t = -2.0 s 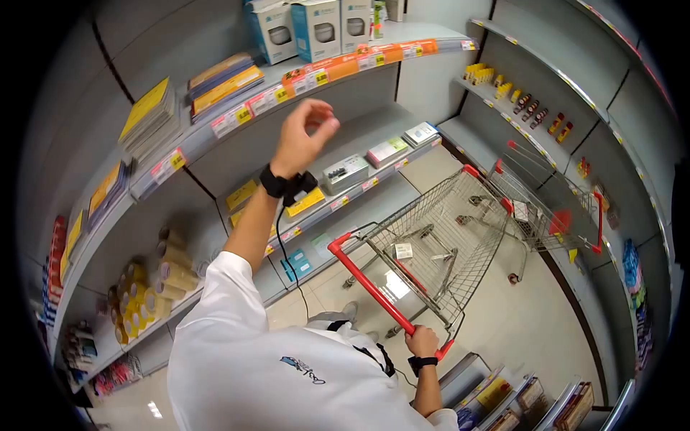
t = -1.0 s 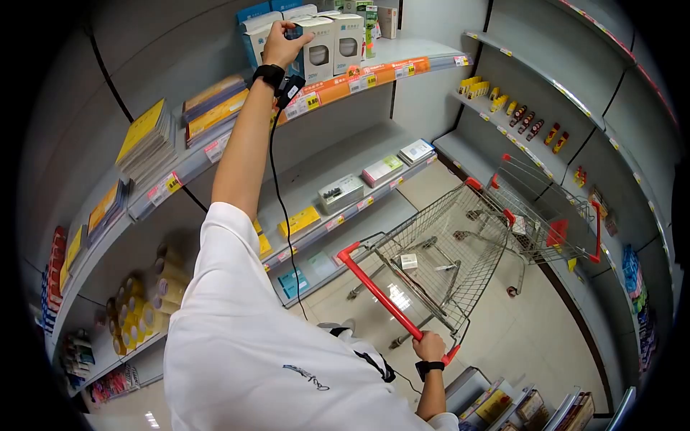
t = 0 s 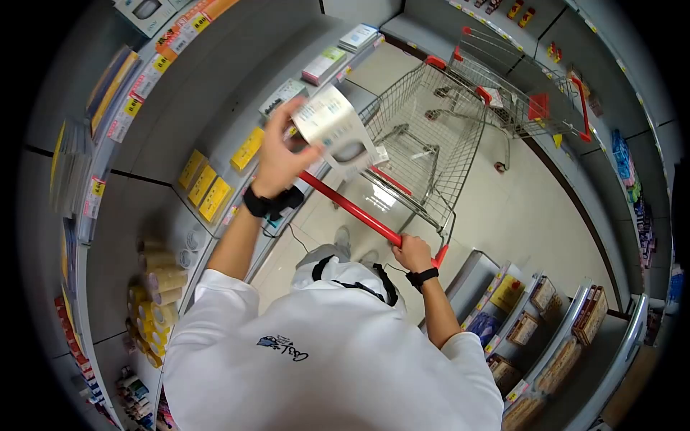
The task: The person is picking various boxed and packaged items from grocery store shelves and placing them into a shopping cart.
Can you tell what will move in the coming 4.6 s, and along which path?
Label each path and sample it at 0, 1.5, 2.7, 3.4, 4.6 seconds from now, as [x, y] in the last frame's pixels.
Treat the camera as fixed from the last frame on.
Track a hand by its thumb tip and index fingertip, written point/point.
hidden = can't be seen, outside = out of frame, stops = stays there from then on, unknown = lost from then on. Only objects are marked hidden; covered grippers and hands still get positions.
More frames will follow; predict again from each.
wire shopping cart with red handle: [415, 151] [393, 139] [411, 157] [389, 204] [369, 219]
white and blue product box: [334, 131] [402, 155] hidden [381, 232] [381, 232]
left hand: [323, 143]/[306, 99] [343, 229]/[340, 217] [381, 238]/[369, 233] [393, 307]/[374, 297] [424, 239]/[417, 247]
right hand: [395, 243]/[403, 241] [407, 170]/[413, 147] [470, 197]/[477, 185] [472, 235]/[476, 212] [475, 154]/[459, 138]

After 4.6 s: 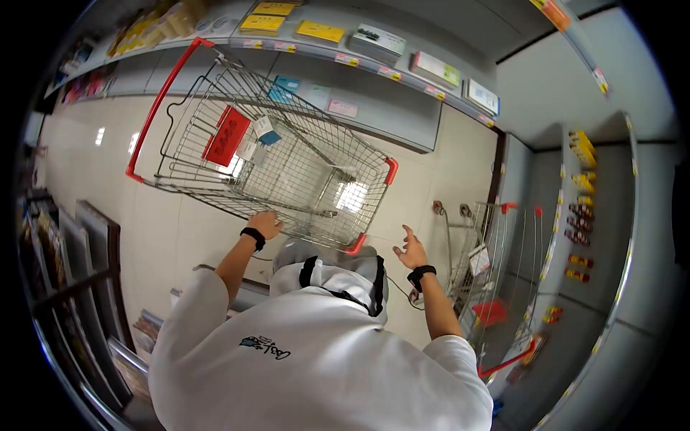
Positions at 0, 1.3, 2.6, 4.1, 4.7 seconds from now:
wire shopping cart with red handle: [280, 156] [258, 168] [249, 202] [264, 200] [274, 202]
white and blue product box: hidden hidden outside [227, 176] [241, 176]
left hand: [281, 220]/[271, 217] [335, 247]/[327, 249] [336, 254]/[334, 256] [337, 263]/[332, 271] [343, 260]/[335, 266]
right hand: [394, 247]/[405, 223] [530, 35]/[537, 6] unknown

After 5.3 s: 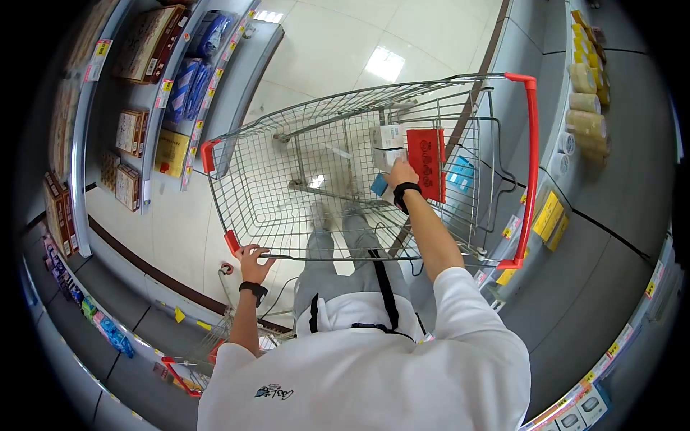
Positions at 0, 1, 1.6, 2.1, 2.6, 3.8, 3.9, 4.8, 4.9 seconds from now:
wire shopping cart with red handle: [345, 176] hidden [352, 167] [362, 169] [366, 170] [366, 172] [362, 168] [346, 168] [344, 172]
white and blue product box: hidden hidden hidden hidden outside outside outside [410, 151] [404, 136]
right hand: [385, 174]/[397, 162] [384, 188]/[402, 172] [400, 198]/[413, 191] [524, 384]/[539, 376] outside unknown

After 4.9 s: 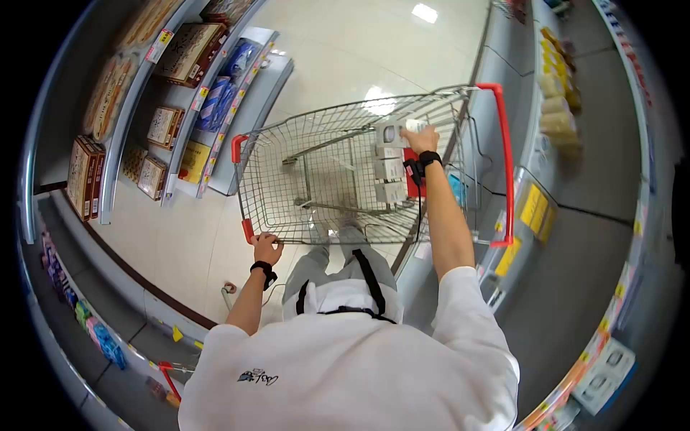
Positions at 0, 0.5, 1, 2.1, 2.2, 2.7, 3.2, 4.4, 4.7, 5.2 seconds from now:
wire shopping cart with red handle: [350, 172] [353, 183] [349, 191] [352, 183] [348, 183] [346, 182] [346, 181] [362, 165] stops
white and blue product box: [399, 134] [392, 125] [384, 126] stops
left hand: [280, 239]/[278, 236] [279, 244]/[278, 240] [281, 241]/[279, 240] [281, 240]/[278, 240] [281, 241]/[278, 240] [281, 240]/[278, 240] [281, 240]/[279, 240] [395, 182]/[389, 176] [387, 197]/[386, 186] [387, 200]/[387, 189]
right hand: [399, 126]/[425, 121] [389, 124]/[410, 117] [377, 123]/[396, 118] [393, 179]/[399, 178] [393, 182]/[399, 180] [391, 185]/[399, 183] [396, 183]/[399, 183] [400, 179]/[400, 178] [397, 181]/[396, 180] [399, 182]/[398, 184]

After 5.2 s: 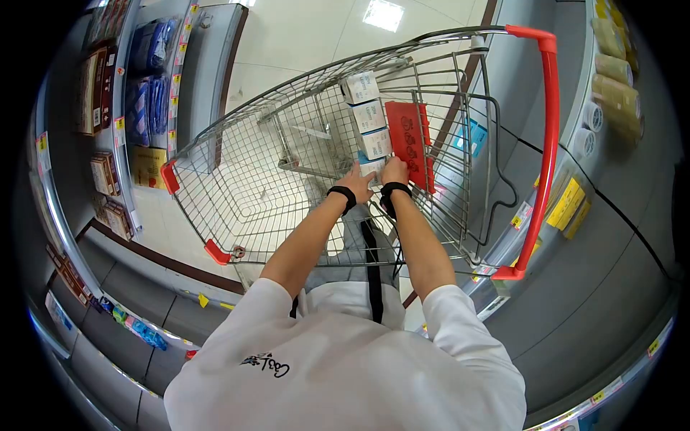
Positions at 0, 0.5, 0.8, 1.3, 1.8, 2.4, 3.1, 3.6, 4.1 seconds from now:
wire shopping cart with red handle: [329, 156] [329, 156] [329, 156] [329, 156] [342, 152] [351, 152] [349, 143] [333, 149] [305, 156]
left hand: [370, 191]/[373, 171] [375, 191]/[378, 172] [361, 191]/[357, 177] [323, 225]/[322, 205] [327, 263]/[329, 244] [332, 269]/[326, 241] [330, 259]/[328, 231] [324, 261]/[327, 243] [273, 264]/[275, 249]
right hand: [388, 163]/[387, 163] [379, 170]/[387, 164] [376, 173]/[388, 165] [430, 294]/[444, 285] outside outside outside unknown

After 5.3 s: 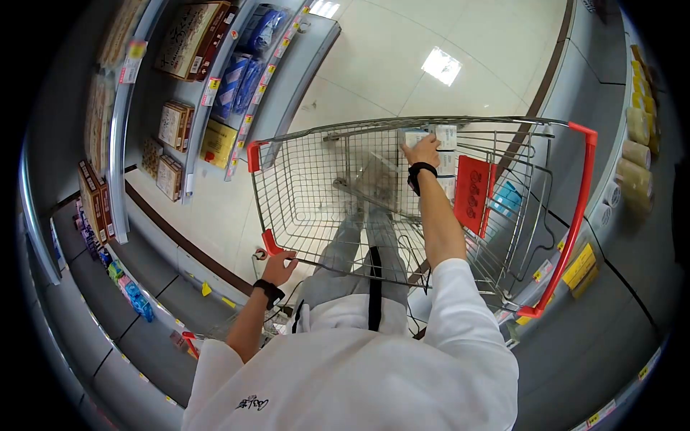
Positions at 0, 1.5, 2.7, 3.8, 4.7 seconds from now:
wire shopping cart with red handle: [388, 199] [421, 206] [427, 213] [399, 200] [381, 196]
white and blue product box: hidden hidden outside hidden [425, 226]
left hand: [296, 258]/[294, 251] [332, 266]/[334, 254] [355, 264]/[351, 252] [324, 255]/[322, 243] [293, 252]/[294, 245]
right hand: [404, 143]/[431, 136] [490, 391]/[499, 385] unknown

